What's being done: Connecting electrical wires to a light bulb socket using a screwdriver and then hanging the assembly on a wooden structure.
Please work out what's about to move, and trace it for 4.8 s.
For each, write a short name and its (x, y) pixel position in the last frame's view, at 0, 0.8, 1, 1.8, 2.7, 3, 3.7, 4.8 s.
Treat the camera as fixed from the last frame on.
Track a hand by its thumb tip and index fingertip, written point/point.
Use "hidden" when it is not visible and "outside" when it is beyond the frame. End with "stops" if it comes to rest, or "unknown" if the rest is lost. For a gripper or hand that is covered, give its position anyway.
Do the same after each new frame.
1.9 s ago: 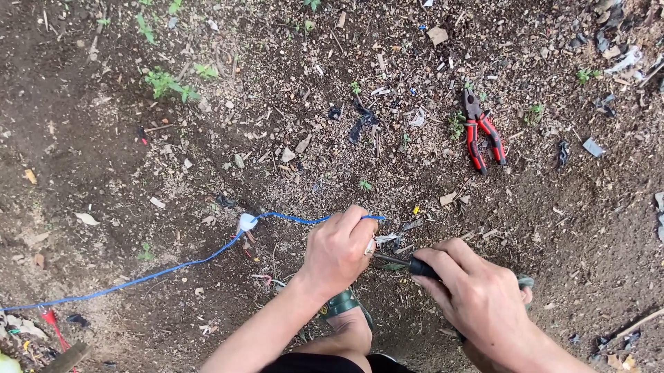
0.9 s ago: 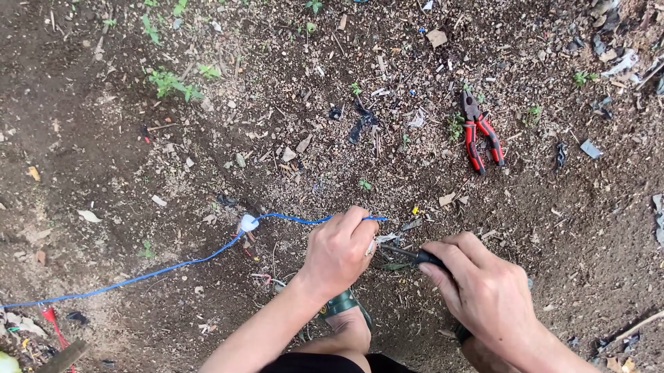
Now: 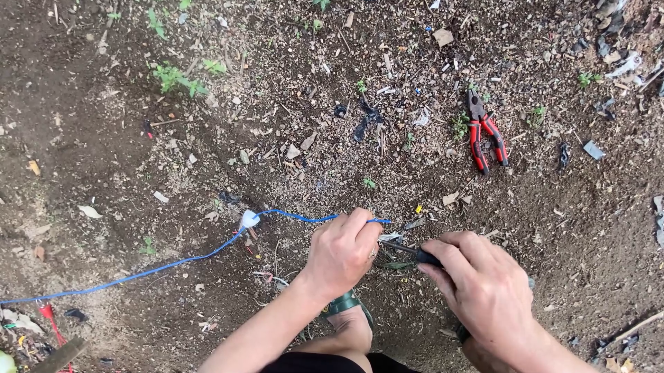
black-handled screwdriver: (423, 256) (422, 259) (421, 258) (396, 269) (446, 259) (422, 231) (447, 243) (437, 266)
white light bulb socket: (372, 250) (359, 245) (368, 244) (376, 247) (369, 250) (360, 244) (357, 231) (364, 230)
long blue electrical wire: (202, 257) (203, 269) (204, 269) (206, 266) (208, 265) (211, 271) (216, 268) (218, 256)
small white socket cap: (249, 219) (267, 247) (266, 246) (256, 235) (265, 244) (270, 252) (296, 249) (301, 243)
left hand: (364, 225)/(369, 237) (382, 271)/(382, 249) (391, 260)/(386, 248) (381, 250)/(385, 239) (401, 271)/(394, 253) (385, 266)/(391, 230) (371, 255)/(369, 220) (373, 240)/(373, 215)
right hand: (419, 266)/(427, 245) (420, 271)/(430, 251) (418, 271)/(423, 246) (399, 264)/(382, 252) (412, 247)/(409, 232) (396, 229)/(383, 219) (400, 241)/(403, 236) (400, 250)/(408, 253)

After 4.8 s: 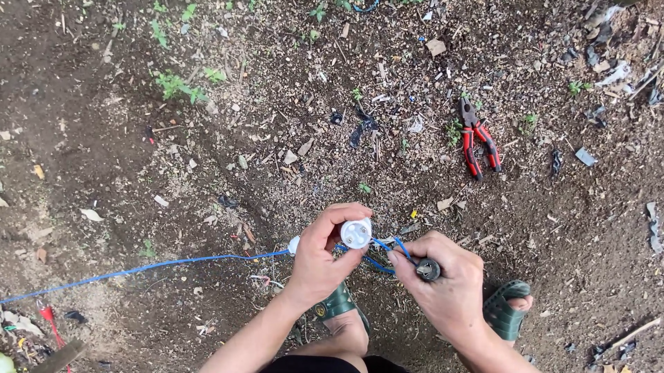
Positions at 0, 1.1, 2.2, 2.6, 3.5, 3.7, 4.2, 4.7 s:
black-handled screwdriver: (427, 269) (430, 268) (439, 264) (433, 264) (429, 265) (430, 265) (422, 264) (415, 258)
white light bulb socket: (356, 233) (360, 236) (358, 234) (358, 235) (359, 236) (359, 237) (364, 239) (369, 239)
left hand: (365, 244)/(364, 219) (364, 242)/(367, 219) (371, 253)/(370, 213) (370, 249)/(370, 217) (367, 242)/(363, 217) (369, 243)/(364, 217) (369, 247)/(372, 219) (377, 265)/(382, 214)
right hand: (392, 254)/(399, 256) (394, 250)/(403, 257) (400, 251)/(410, 259) (397, 251)/(407, 258) (396, 250)/(405, 259) (394, 250)/(404, 259) (391, 249)/(399, 258) (382, 256)/(384, 254)

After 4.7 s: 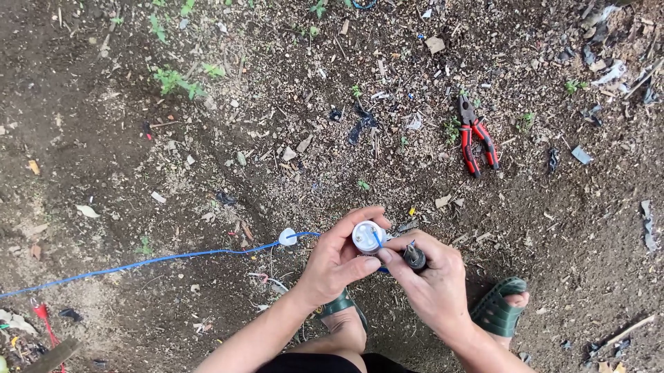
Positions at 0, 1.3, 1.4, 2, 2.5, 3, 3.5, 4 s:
black-handled screwdriver: (414, 255) (424, 255) (401, 257) (385, 260) (387, 263) (433, 241) (430, 238) (411, 240)
white light bulb socket: (368, 236) (360, 238) (363, 239) (365, 242) (364, 246) (351, 231) stops
small white socket cap: (287, 237) (261, 229) (260, 230) (261, 228) (261, 229) (262, 231) (258, 229) (250, 221)
left hand: (377, 262)/(382, 211) (377, 250)/(374, 213) (374, 252)/(377, 213) (376, 255)/(379, 215) (379, 264)/(388, 221) (370, 244)/(368, 216) (368, 239)/(368, 215) (369, 234)/(364, 209)
right hand: (381, 253)/(383, 251) (392, 255)/(396, 237) (385, 256)/(382, 238) (390, 259)/(373, 240) (392, 260)/(374, 241) (412, 239)/(394, 229) (408, 237)/(390, 218) (412, 253)/(411, 225)

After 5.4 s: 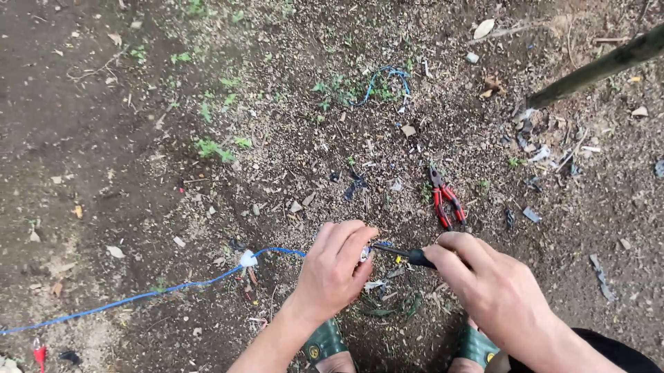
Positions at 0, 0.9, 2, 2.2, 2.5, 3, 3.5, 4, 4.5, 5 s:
black-handled screwdriver: (417, 257) (420, 268) (420, 267) (424, 270) (428, 271) (432, 285) (442, 271) (452, 202) (504, 228) (516, 218)
white light bulb socket: (364, 254) (368, 261) (368, 261) (371, 264) (374, 268) (381, 270) (375, 252) (375, 197) (428, 212) (448, 214)
long blue electrical wire: (202, 283) (219, 288) (221, 282) (220, 284) (218, 282) (220, 282) (215, 283) (138, 311) (184, 320) (208, 308)
small white socket cap: (248, 259) (261, 270) (261, 263) (261, 267) (259, 265) (262, 265) (257, 265) (267, 266) (293, 296) (310, 277)
left hand: (374, 250)/(374, 230) (380, 261)/(379, 241) (380, 261)/(379, 241) (383, 265)/(382, 244) (386, 268)/(387, 247) (386, 266)/(393, 254) (393, 259)/(387, 231) (398, 213)/(397, 174) (466, 233)/(445, 186) (455, 238)/(476, 193)
right hand: (459, 276)/(431, 252) (440, 290)/(430, 254) (439, 290)/(435, 266) (446, 293)/(434, 266) (441, 287)/(439, 265) (437, 295)/(447, 318) (439, 284)/(439, 287) (446, 219)/(436, 200) (467, 222)/(448, 217) (475, 215)/(461, 197)

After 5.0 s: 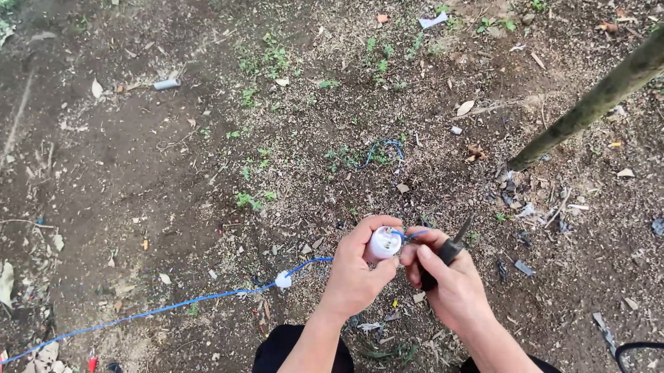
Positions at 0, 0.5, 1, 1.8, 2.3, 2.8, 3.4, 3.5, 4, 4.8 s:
black-handled screwdriver: (448, 252) (450, 267) (448, 277) (450, 283) (450, 283) (454, 286) (445, 290) (448, 289) (454, 283) (452, 283)
white light bulb socket: (383, 242) (390, 237) (387, 242) (392, 249) (395, 255) (399, 256) (398, 255) (396, 253) (378, 263) (379, 267)
long blue electrical wire: (218, 295) (227, 294) (225, 270) (222, 299) (222, 271) (224, 317) (229, 296) stops
small white socket cap: (283, 280) (284, 291) (285, 267) (281, 289) (281, 266) (286, 308) (289, 291) (284, 292) (296, 288) (288, 291)
left hand: (389, 261)/(400, 228) (397, 245)/(399, 213) (390, 251)/(392, 219) (384, 255)/(393, 223) (374, 249)/(395, 228) (386, 250)/(398, 230) (393, 249)/(399, 229) (397, 256)/(401, 229) (403, 255)/(400, 262) (411, 263)/(410, 257)
right hand: (417, 249)/(409, 236) (414, 264)/(410, 268) (412, 266)/(412, 275) (414, 272)/(416, 283) (416, 275)/(416, 287) (419, 272)/(415, 278) (414, 273)/(414, 282) (415, 273)/(415, 280) (419, 268)/(414, 271) (417, 269)/(411, 273)

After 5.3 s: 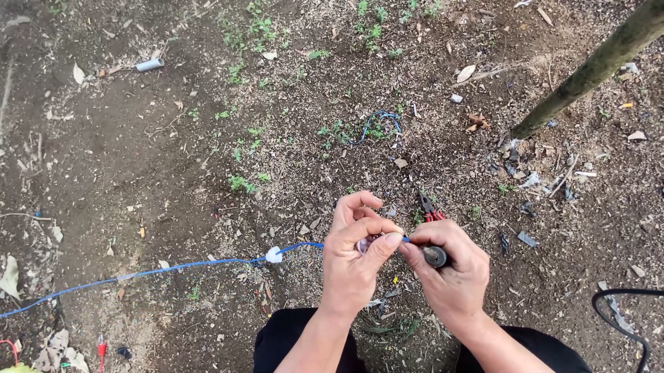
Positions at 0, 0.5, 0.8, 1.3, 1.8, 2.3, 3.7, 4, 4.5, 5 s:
black-handled screwdriver: (435, 256) (437, 248) (445, 241) (479, 247) (470, 251) (470, 252) (463, 258) stops
white light bulb socket: (364, 245) (370, 241) (382, 229) (401, 228) (402, 222) (404, 224) (404, 226) (404, 225) (407, 226) (409, 228)
long blue electrical wire: (218, 261) (215, 316) (221, 301) (228, 266) (227, 260) (226, 276) (226, 289) (226, 263) (228, 269) (227, 283)
small white socket cap: (274, 255) (267, 314) (272, 293) (279, 262) (268, 256) (274, 270) (279, 283) (275, 259) (273, 267) (276, 276)
left hand: (400, 236)/(401, 231) (401, 243)/(403, 245) (406, 231)/(408, 210) (414, 248)/(421, 212) (413, 239)/(414, 203) (414, 242)/(416, 206) (410, 239)/(409, 200) (407, 240)/(410, 200) stops
right hand: (400, 245)/(411, 240) (407, 259)/(407, 261) (416, 242)/(419, 241) (426, 250)/(431, 249) (423, 242)/(427, 247) (423, 244)/(427, 250) (424, 243)/(428, 250) (425, 243)/(428, 249) (427, 244)/(424, 239) (425, 241)/(424, 239)

